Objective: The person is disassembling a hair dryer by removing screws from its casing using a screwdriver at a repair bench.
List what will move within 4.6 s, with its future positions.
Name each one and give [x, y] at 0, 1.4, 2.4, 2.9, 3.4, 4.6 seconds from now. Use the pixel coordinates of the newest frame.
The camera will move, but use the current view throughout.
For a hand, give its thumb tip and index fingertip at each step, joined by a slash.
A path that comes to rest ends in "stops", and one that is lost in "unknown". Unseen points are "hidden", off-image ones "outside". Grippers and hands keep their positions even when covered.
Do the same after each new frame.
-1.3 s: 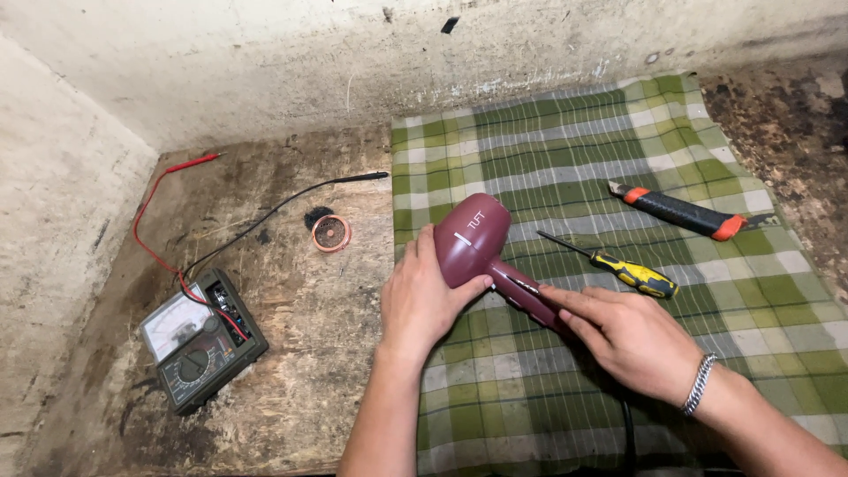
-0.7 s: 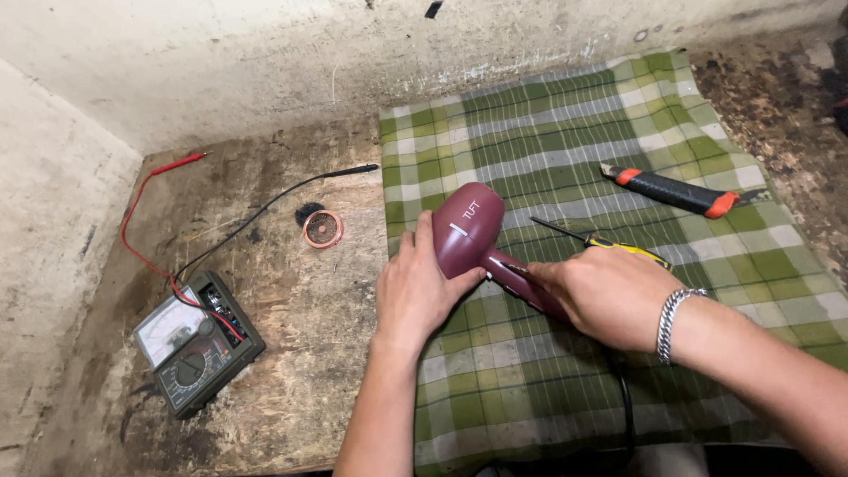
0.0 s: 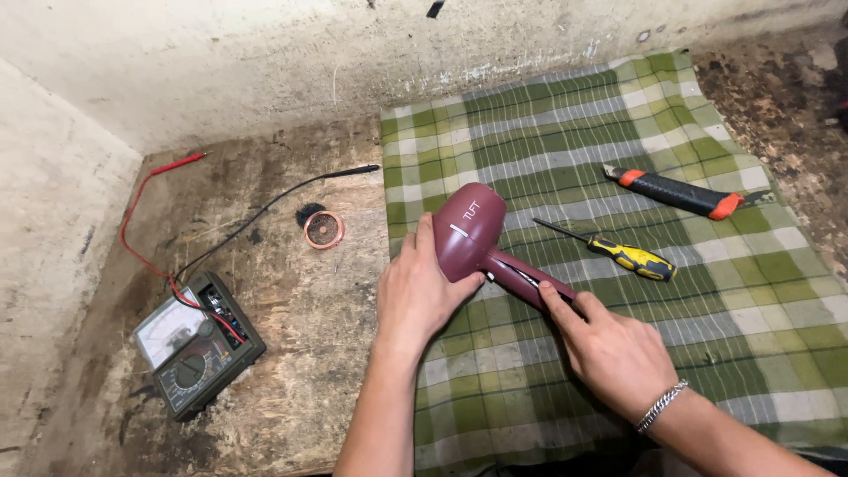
maroon hair dryer: [474, 241] [491, 252] [489, 246] [490, 239] [485, 236] [483, 234]
amber-handled flat screwdriver: [533, 281] hidden [529, 278] [522, 273] [521, 262] [499, 251]
left hand: [483, 278]/[423, 214] [470, 304]/[444, 221] [482, 296]/[442, 216] [498, 277]/[440, 211] [487, 285]/[440, 217] [488, 281]/[439, 216]
right hand: [567, 337]/[546, 287] [589, 238]/[571, 227] [553, 317]/[535, 276] [552, 325]/[531, 274] [550, 289]/[532, 264] [520, 306]/[508, 257]

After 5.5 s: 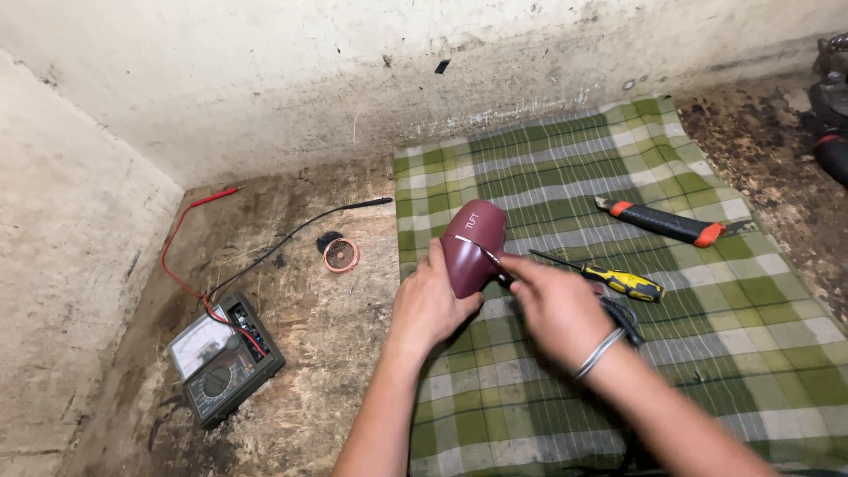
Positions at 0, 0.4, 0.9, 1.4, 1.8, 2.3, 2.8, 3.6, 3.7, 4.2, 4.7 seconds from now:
maroon hair dryer: [476, 253] [477, 250] [478, 239] [475, 234] [469, 232] [468, 232] [480, 231] [527, 261] [524, 267] [505, 277] [506, 276]
amber-handled flat screwdriver: [497, 262] [485, 254] [488, 247] [495, 250] [487, 240] [492, 232] [542, 285] [633, 235] stops
left hand: [480, 302]/[436, 244] [477, 301]/[432, 245] [501, 267]/[445, 235] [494, 266]/[439, 229] [491, 267]/[435, 229] [490, 269]/[432, 228] [495, 270]/[435, 215] [528, 271]/[483, 222] [524, 271]/[481, 225] [510, 288]/[463, 235] [507, 280]/[464, 233]
right hand: [516, 291]/[498, 266] [501, 294]/[487, 261] [505, 282]/[491, 254] [506, 265]/[489, 243] [498, 249]/[484, 236] [503, 235]/[487, 232] [551, 295]/[539, 263] [515, 324]/[562, 218] [510, 327]/[558, 225] [509, 337]/[542, 239] [506, 335]/[541, 240]

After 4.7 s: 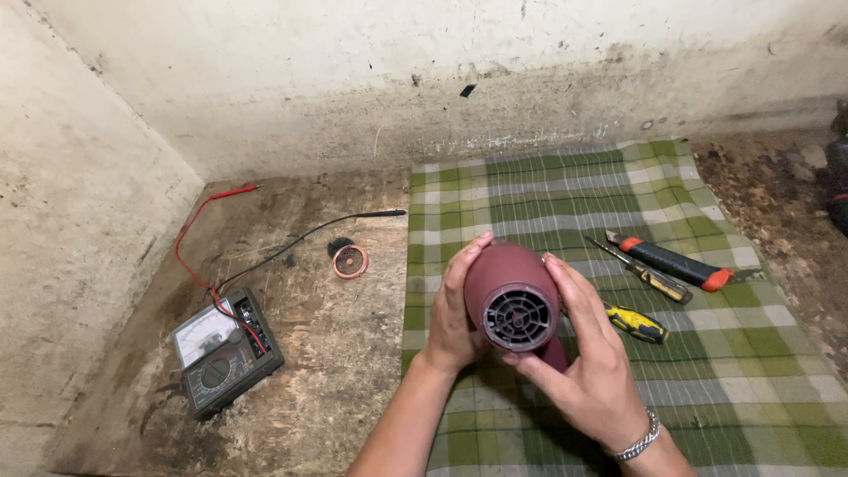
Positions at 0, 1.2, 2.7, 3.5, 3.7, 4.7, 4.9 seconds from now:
maroon hair dryer: [511, 298] [494, 282] [491, 260] [489, 275] stops
amber-handled flat screwdriver: [644, 272] [644, 272] [644, 272] [644, 272] [627, 264] [542, 341] [539, 341]
yellow and black screwdriver: [628, 321] [563, 290] [579, 298] [610, 346] stops
left hand: [512, 302]/[474, 251] [504, 291]/[458, 239] [475, 269]/[442, 242] [498, 299]/[447, 255] [497, 306]/[450, 268] [503, 304]/[445, 260] [504, 306]/[448, 260]
right hand: [506, 356]/[549, 265] [566, 301]/[548, 308] [587, 306]/[595, 281] [631, 299]/[635, 274] [633, 288]/[642, 267] [568, 373]/[554, 342] [562, 370]/[551, 339]

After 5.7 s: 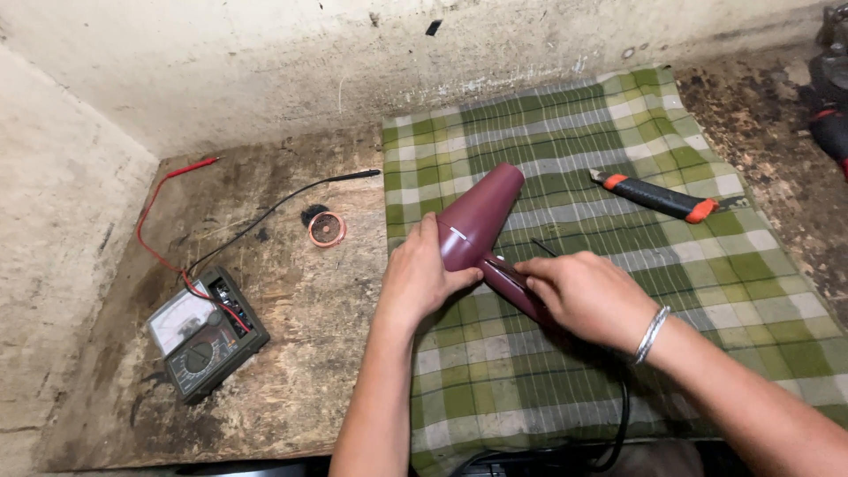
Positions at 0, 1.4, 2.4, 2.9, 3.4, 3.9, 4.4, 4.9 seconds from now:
amber-handled flat screwdriver: [517, 276] [591, 230] stops
black and orange utility knife: [660, 197] [622, 183] [480, 249] [480, 247] hidden hidden hidden hidden
left hand: [478, 279]/[431, 218] [474, 247]/[432, 217] [447, 236]/[428, 224] [462, 251]/[429, 225] [466, 248]/[432, 229] [476, 248]/[434, 228] stops
right hand: [531, 282]/[521, 281] [612, 196]/[615, 170] [492, 272]/[485, 251] [495, 271]/[487, 249] [501, 270]/[489, 243] [504, 264]/[498, 256] [507, 267]/[503, 264] [511, 272]/[508, 268]

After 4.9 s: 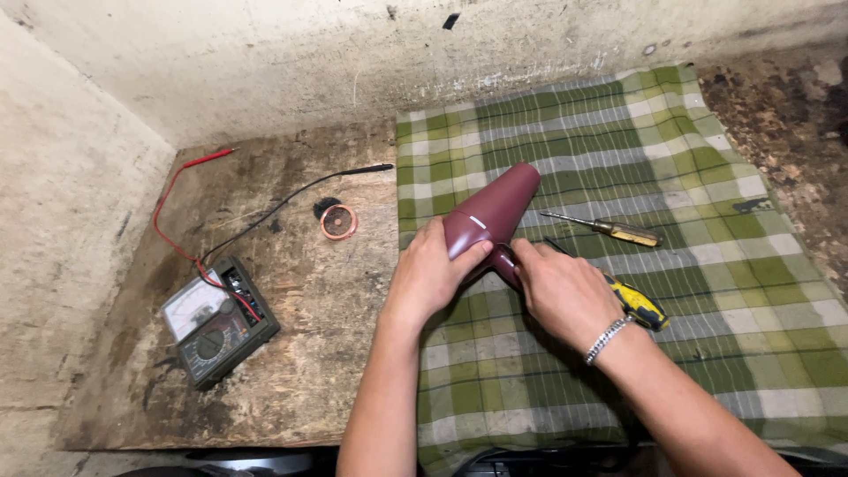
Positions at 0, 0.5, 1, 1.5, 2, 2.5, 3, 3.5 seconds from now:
amber-handled flat screwdriver: [607, 229] [607, 229] [607, 229] [607, 229] [607, 229] [607, 229] [607, 229] [564, 284]
black and orange utility knife: hidden hidden hidden hidden hidden hidden [710, 218] [708, 170]
left hand: [487, 246]/[446, 226] [489, 247]/[445, 226] [487, 248]/[442, 220] [485, 243]/[445, 217] [484, 241]/[445, 216] [488, 244]/[448, 216] [487, 247]/[453, 226] [499, 268]/[440, 211]
right hand: [522, 269]/[518, 265] [528, 270]/[522, 265] [558, 277]/[557, 273] [509, 254]/[497, 231] [512, 255]/[497, 233] [527, 269]/[517, 260] [620, 211]/[623, 190] [580, 297]/[563, 272]

